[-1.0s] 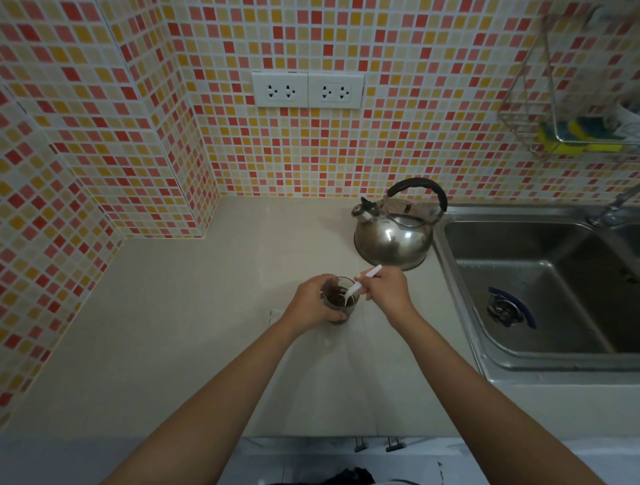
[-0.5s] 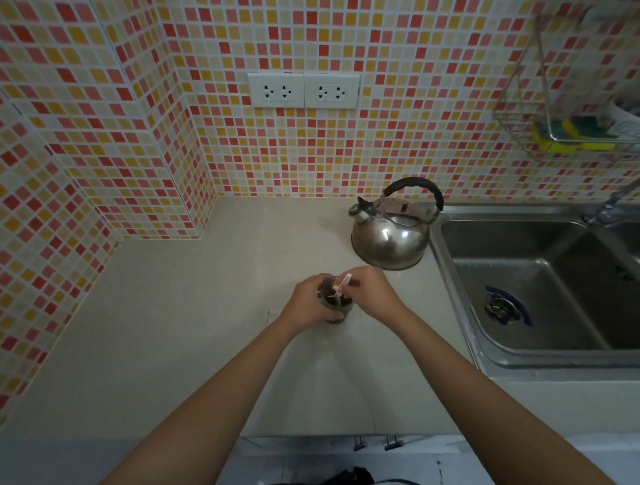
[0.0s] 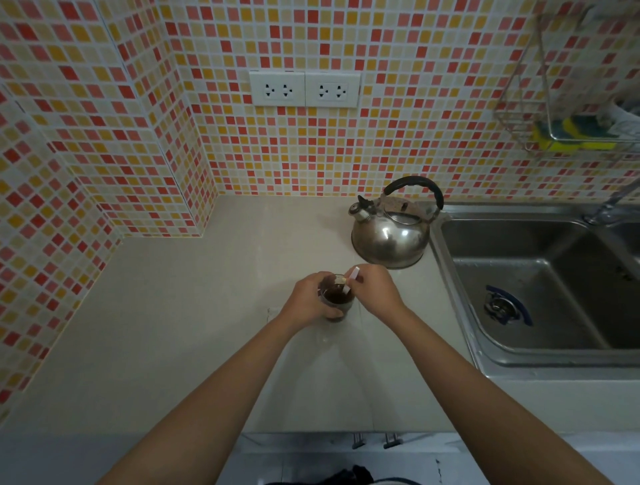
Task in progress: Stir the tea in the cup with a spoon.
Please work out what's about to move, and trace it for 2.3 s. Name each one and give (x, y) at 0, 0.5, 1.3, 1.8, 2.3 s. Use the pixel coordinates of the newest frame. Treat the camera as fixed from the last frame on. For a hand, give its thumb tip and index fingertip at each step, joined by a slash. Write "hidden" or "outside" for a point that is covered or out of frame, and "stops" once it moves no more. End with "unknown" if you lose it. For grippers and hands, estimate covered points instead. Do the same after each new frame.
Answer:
right hand: (351, 282)/(345, 287) (343, 282)/(338, 285) (362, 270)/(356, 272) (352, 281)/(345, 288) (355, 282)/(351, 293)

